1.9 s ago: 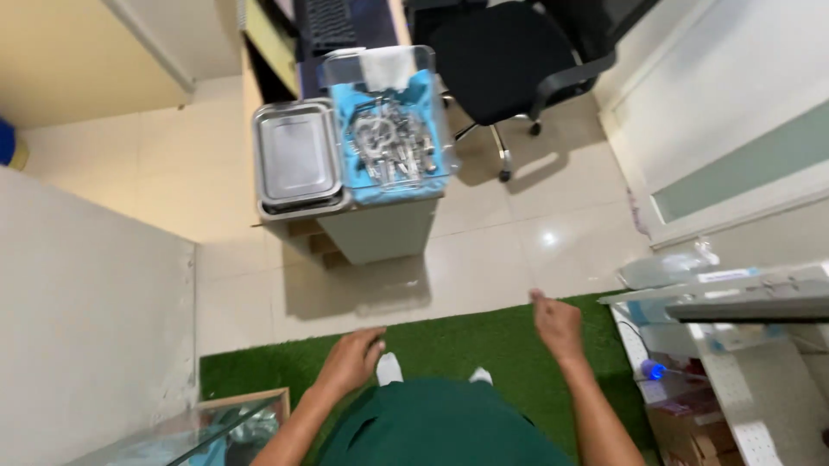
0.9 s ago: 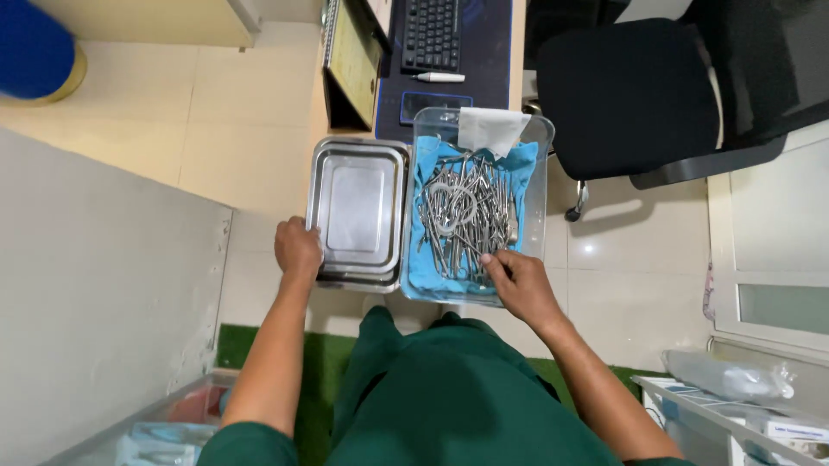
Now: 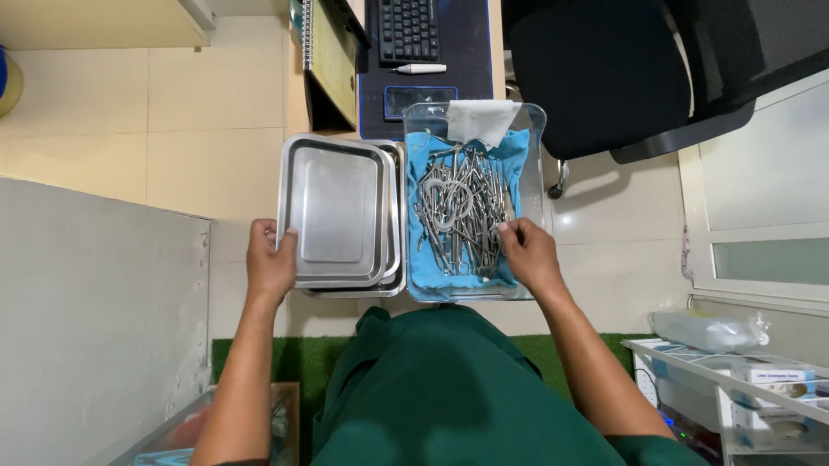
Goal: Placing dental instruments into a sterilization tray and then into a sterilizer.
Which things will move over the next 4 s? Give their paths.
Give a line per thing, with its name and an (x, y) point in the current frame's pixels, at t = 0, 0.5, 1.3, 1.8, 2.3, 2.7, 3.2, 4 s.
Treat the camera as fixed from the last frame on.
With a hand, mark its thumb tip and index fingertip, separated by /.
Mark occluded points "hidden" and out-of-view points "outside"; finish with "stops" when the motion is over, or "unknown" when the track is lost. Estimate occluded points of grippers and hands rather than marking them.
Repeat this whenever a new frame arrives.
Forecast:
clear plastic cheek retractor: (444, 203) (444, 203) (444, 203) (444, 203) (443, 189) (440, 229) (457, 241) hidden
left hand: (292, 230)/(281, 230) (297, 235)/(289, 236) (326, 219)/(308, 209) (426, 211)/(429, 201) (439, 228)/(446, 202) (462, 267)/(448, 267) (444, 242)/(443, 229) (465, 234)/(472, 219)
right hand: (501, 226)/(506, 240) (477, 168)/(481, 170) (502, 133)/(495, 143) (497, 148)/(491, 156) (474, 170)/(477, 173) (455, 182)/(454, 171) (477, 225)/(473, 215) (504, 201)/(502, 191)

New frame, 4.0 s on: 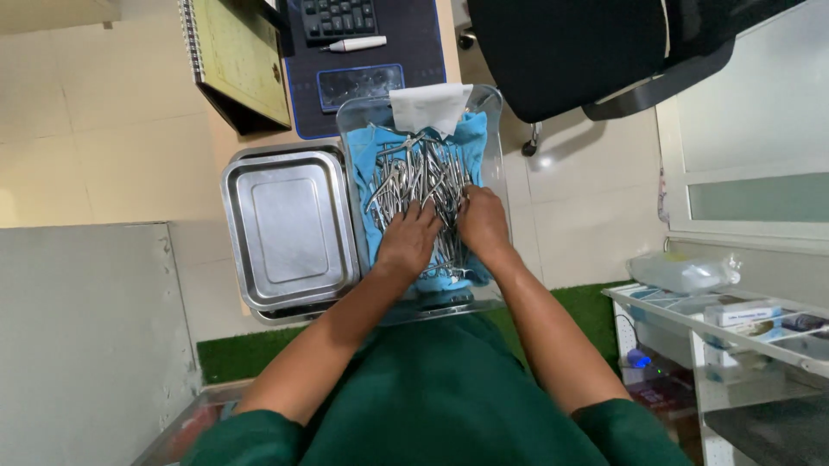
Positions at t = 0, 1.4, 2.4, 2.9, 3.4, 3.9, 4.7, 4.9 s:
slim steel dental instrument: hidden (465, 197) (451, 223) stops
left hand: (428, 239)/(434, 220) (451, 215)/(444, 189) (445, 241)/(456, 226) (439, 236)/(455, 223) (436, 234)/(453, 219) (435, 234)/(451, 216) (431, 231)/(448, 215) (430, 230)/(447, 214)
right hand: (466, 200)/(464, 188) (469, 178)/(466, 177) (459, 196)/(453, 186) (463, 193)/(460, 165) (464, 191)/(454, 166) (464, 188)/(467, 161) stops

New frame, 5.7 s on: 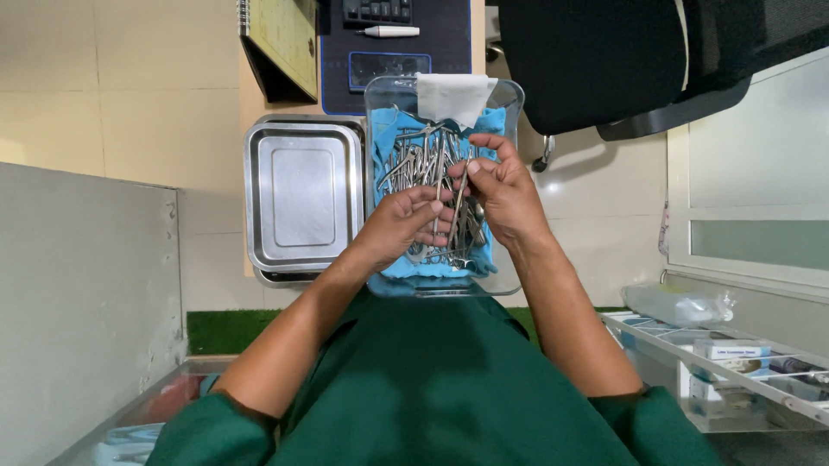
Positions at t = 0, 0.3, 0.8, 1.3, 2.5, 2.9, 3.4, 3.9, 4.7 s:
slim steel dental instrument: (437, 205) (427, 194) (419, 189) hidden hidden hidden hidden hidden hidden
left hand: (438, 203)/(451, 199) (432, 200)/(441, 191) (424, 206)/(414, 185) (423, 214)/(437, 193) (407, 215)/(414, 205) (419, 224)/(422, 210) (422, 238)/(426, 233) (401, 195)/(397, 169) (408, 181)/(413, 175)
right hand: (470, 162)/(472, 139) (469, 156)/(476, 134) (466, 155)/(471, 136) (460, 221)/(467, 197) (447, 217)/(449, 217) (458, 207)/(464, 203) (426, 199)/(426, 184) (436, 202)/(431, 183) (438, 206)/(424, 177)

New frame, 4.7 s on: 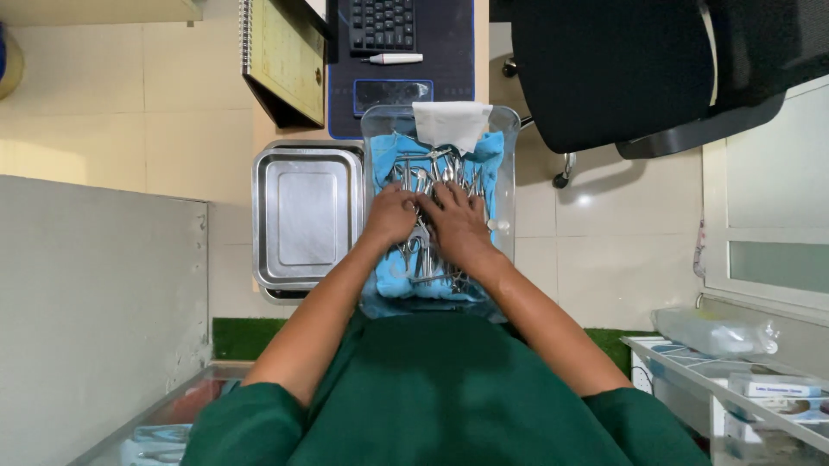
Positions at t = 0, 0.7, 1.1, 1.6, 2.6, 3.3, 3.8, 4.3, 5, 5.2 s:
dental mouth mirror: hidden hidden hidden hidden (429, 187) (465, 187) (462, 190) (461, 193) stops
thin dental explorer probe: hidden hidden hidden hidden (410, 181) (420, 191) (426, 203) stops
left hand: (410, 202)/(415, 196) (410, 200)/(400, 195) (406, 205)/(402, 201) (407, 213)/(399, 203) (425, 184)/(430, 171) (431, 185)/(429, 165) (434, 205)/(436, 179) (436, 213)/(435, 186) (434, 222)/(412, 169) (440, 223)/(429, 171)
right hand: (434, 228)/(420, 200) (441, 242)/(435, 227) (442, 240)/(440, 229) (445, 240)/(442, 231) (429, 208)/(427, 212) (462, 199)/(452, 196) (463, 202)/(454, 200) (465, 203)/(464, 199) stops

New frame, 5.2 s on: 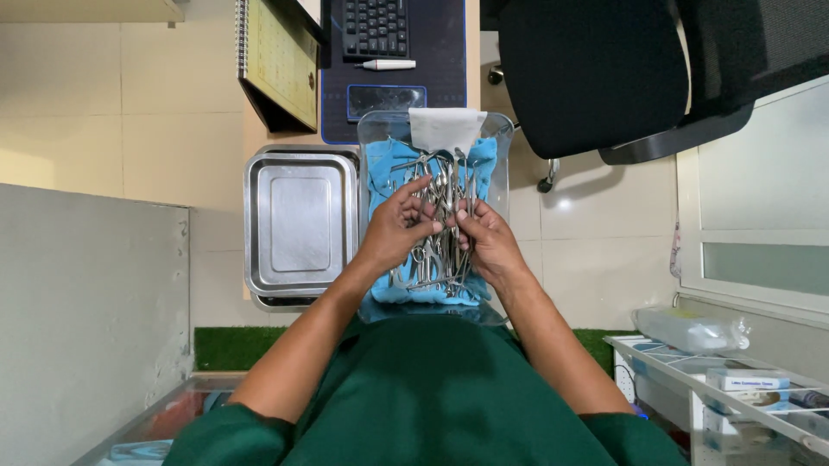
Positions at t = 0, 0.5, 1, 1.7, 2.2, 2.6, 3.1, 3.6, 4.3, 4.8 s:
dental mouth mirror: (455, 201) (441, 209) (433, 204) (303, 219) stops
thin dental explorer probe: (422, 211) hidden hidden hidden hidden (291, 216) (291, 221) stops
slender steel dental pick: (470, 214) (460, 220) (454, 219) (447, 218) (447, 223) (448, 222) (449, 223) (456, 221) (462, 230) hidden
left hand: (439, 228)/(427, 176) (435, 206)/(433, 196) (433, 199)/(434, 190) (309, 213)/(308, 210) (307, 216)/(302, 208) (294, 216)/(287, 213) (296, 216)/(286, 215) (358, 208)/(355, 206) (404, 241)/(418, 230) (397, 235)/(400, 230)
right hand: (460, 211)/(459, 207) (453, 214)/(441, 209) (446, 215)/(444, 209) (447, 222)/(435, 225) (444, 230)/(434, 233) (446, 229)/(435, 233) (449, 237)/(442, 229) (454, 225)/(453, 216) (459, 231)/(464, 222) (499, 218)/(492, 208)

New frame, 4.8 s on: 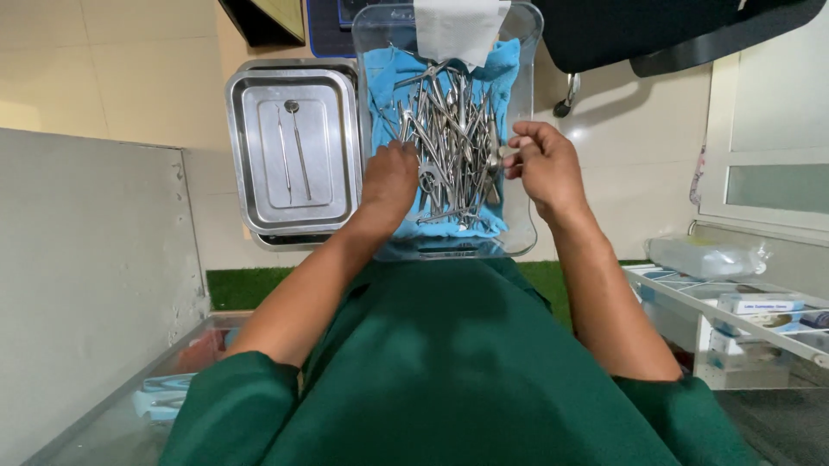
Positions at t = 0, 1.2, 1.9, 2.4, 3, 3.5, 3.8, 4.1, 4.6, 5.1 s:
steel dental tweezers: hidden hidden hidden (480, 155) (453, 166) (314, 158) (318, 155) stops
left hand: (404, 164)/(406, 158) (409, 174)/(429, 150) (425, 205)/(439, 188) (428, 208)/(440, 190) (447, 197)/(451, 189) (321, 187)/(312, 183) (334, 182)/(317, 176) (336, 181)/(317, 179) (411, 161)/(424, 141) (412, 139)/(416, 124)
right hand: (519, 139)/(510, 128) (458, 219)/(462, 191) (476, 175)/(481, 174) (483, 155)/(498, 159) (459, 166)/(472, 148) (455, 171)/(456, 168) (484, 159)/(484, 158) (497, 151)/(496, 154) (448, 166)/(439, 152) (485, 154)/(480, 142)

